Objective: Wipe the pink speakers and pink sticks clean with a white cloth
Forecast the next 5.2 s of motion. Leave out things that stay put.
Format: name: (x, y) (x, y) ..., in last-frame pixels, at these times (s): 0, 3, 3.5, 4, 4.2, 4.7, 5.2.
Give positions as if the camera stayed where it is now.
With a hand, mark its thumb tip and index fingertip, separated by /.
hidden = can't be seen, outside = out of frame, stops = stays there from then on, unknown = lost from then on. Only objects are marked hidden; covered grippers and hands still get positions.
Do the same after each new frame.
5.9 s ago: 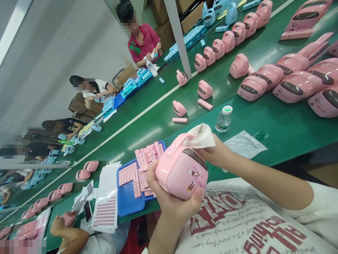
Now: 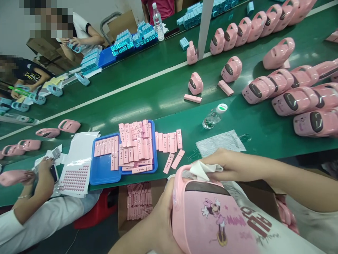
white cloth: (203, 169) hidden hidden (218, 146) (220, 151) stops

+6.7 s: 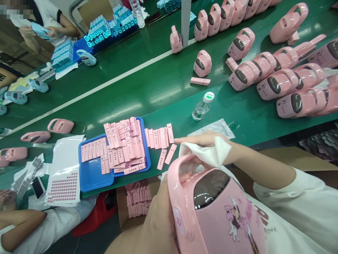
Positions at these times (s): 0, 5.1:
white cloth: (209, 152) (225, 65)
right hand: (192, 163)/(173, 143) (238, 41)/(234, 34)

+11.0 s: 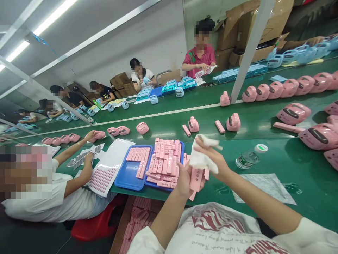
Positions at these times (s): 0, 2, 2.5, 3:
white cloth: (203, 153) outside outside outside
pink stick: (196, 179) (225, 155) (233, 156) (244, 157)
clear plastic bottle: (250, 157) (250, 157) (239, 144) (229, 142)
pink cartoon speaker: hidden outside outside (275, 164)
pink cartoon speaker: (320, 137) (320, 137) (320, 137) outside
left hand: (175, 161)/(201, 159) (225, 156)/(217, 147) (247, 147)/(235, 138) (230, 148)/(215, 137)
right hand: (198, 167)/(191, 157) outside unknown

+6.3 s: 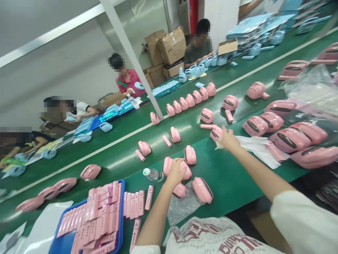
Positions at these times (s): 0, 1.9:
white cloth: (220, 141) (150, 159)
pink cartoon speaker: (177, 169) (164, 180)
pink cartoon speaker: (217, 133) (179, 181)
left hand: (185, 168)/(186, 160) (107, 208)/(105, 205)
right hand: (215, 141)/(220, 132) (152, 166)/(154, 160)

